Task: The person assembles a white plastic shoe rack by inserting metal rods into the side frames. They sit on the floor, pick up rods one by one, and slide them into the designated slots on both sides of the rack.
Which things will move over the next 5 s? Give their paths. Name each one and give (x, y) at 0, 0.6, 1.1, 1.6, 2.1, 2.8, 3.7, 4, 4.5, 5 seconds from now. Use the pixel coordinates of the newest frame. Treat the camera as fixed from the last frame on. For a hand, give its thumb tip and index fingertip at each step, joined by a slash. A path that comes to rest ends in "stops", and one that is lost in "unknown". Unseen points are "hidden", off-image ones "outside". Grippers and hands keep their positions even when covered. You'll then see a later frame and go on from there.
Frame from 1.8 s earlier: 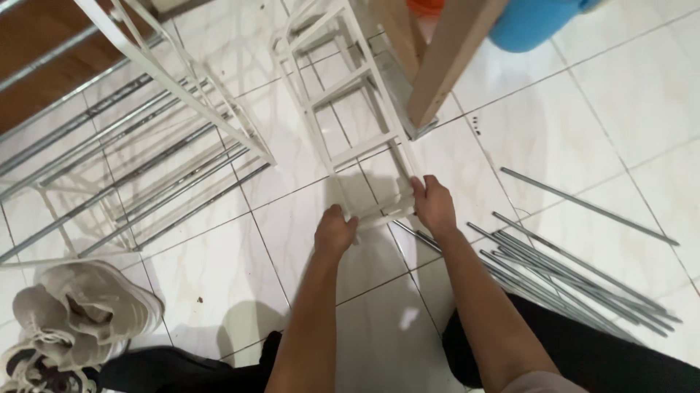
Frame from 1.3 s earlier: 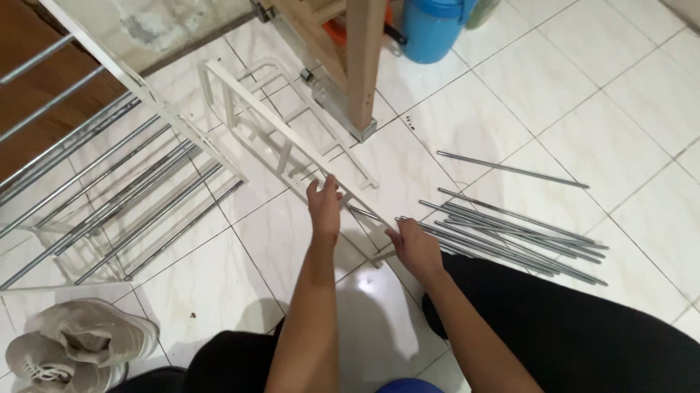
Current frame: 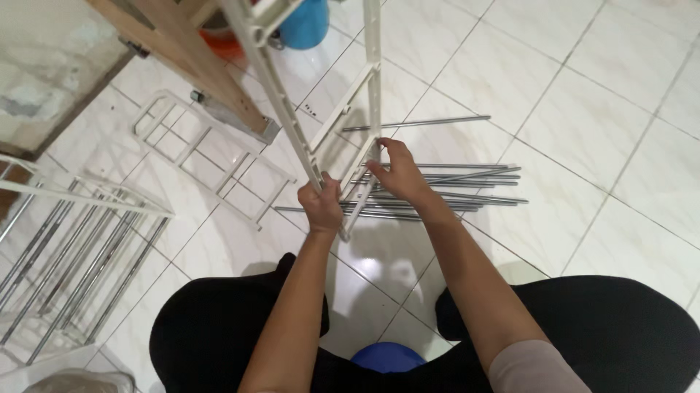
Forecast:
white plastic side frame: (325, 76) (295, 134) (264, 151) (225, 126) (334, 68) (364, 52) (324, 89) (303, 103) (286, 116) (279, 121)
metal rod: hidden (400, 236) (405, 247) (430, 166) (468, 65) (469, 53) (402, 134) (459, 192) (412, 204) (384, 209)
left hand: (329, 177)/(336, 194) (298, 193)/(303, 206) (274, 202)/(281, 225) (248, 201)/(259, 224) (306, 160)/(319, 172) (328, 181)/(337, 200) (303, 168)/(320, 182) (287, 176)/(308, 185) (276, 184)/(296, 199) (268, 193)/(292, 203)
right hand: (370, 165)/(383, 140) (387, 246)/(390, 233) (420, 255)/(421, 247) (457, 207)/(467, 211) (407, 147)/(423, 153) (427, 129)/(417, 142) (456, 176)/(447, 153) (438, 189)/(453, 195) (414, 210)/(411, 202) (365, 208)/(376, 213)

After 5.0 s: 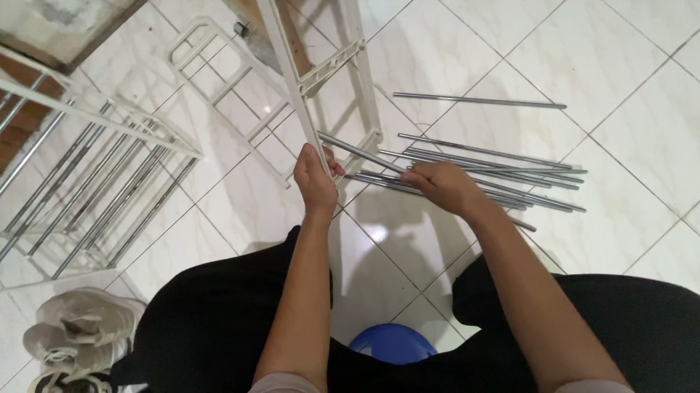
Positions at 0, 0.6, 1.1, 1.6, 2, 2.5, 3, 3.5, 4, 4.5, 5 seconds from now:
white plastic side frame: (328, 63) (329, 85) (299, 105) (264, 107) (266, 117) (272, 109) (275, 111) (273, 113) (278, 117) stops
metal rod: (427, 182) (468, 191) (472, 230) (471, 216) (485, 196) (490, 212) (482, 206) (480, 200) (477, 199) stops
left hand: (305, 146)/(329, 160) (311, 172)/(331, 180) (312, 213)/(328, 215) (330, 269)/(347, 272) (268, 207)/(301, 211) (278, 189)/(311, 194) (268, 193)/(306, 193) (275, 191)/(308, 194) stops
right hand: (406, 177)/(415, 184) (414, 174)/(412, 164) (385, 230)/(397, 223) (391, 217)/(378, 205) (371, 220)/(376, 210) (357, 226)/(350, 214) (359, 228)/(347, 215) (364, 221)/(343, 215) (365, 223)/(346, 217) (364, 224)/(345, 216) (357, 226)/(350, 222)

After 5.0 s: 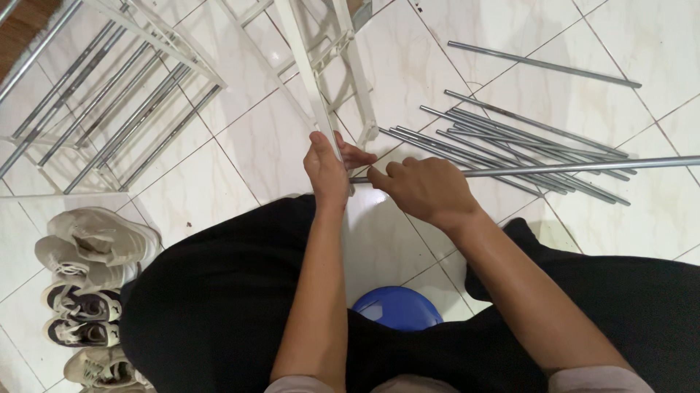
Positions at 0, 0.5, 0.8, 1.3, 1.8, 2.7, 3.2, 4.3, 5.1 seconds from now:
white plastic side frame: (326, 49) (331, 54) (325, 60) (321, 58) (312, 60) (291, 52) (297, 36) (228, 24) (195, 115)
white plastic side frame: (295, 38) (295, 38) (295, 38) (295, 38) (295, 38) (295, 38) (295, 38) (295, 38) outside
metal rod: (528, 170) (527, 183) (524, 193) (506, 188) (501, 190) (504, 177) (473, 148) (403, 186) (378, 186)
left hand: (308, 134)/(341, 146) (320, 143)/(355, 156) (327, 158)/(348, 171) (317, 160)/(341, 173) (317, 167)/(341, 173) (312, 163)/(336, 172) (336, 169)/(354, 175) (269, 140)/(285, 140) (221, 207)/(246, 196)
right hand: (391, 184)/(384, 179) (378, 193)/(383, 197) (370, 199)/(377, 203) (365, 202)/(383, 201) (361, 202)/(374, 204) (365, 195)/(380, 200) (332, 157)/(334, 131) (348, 119)/(348, 110) (368, 101)/(362, 98)

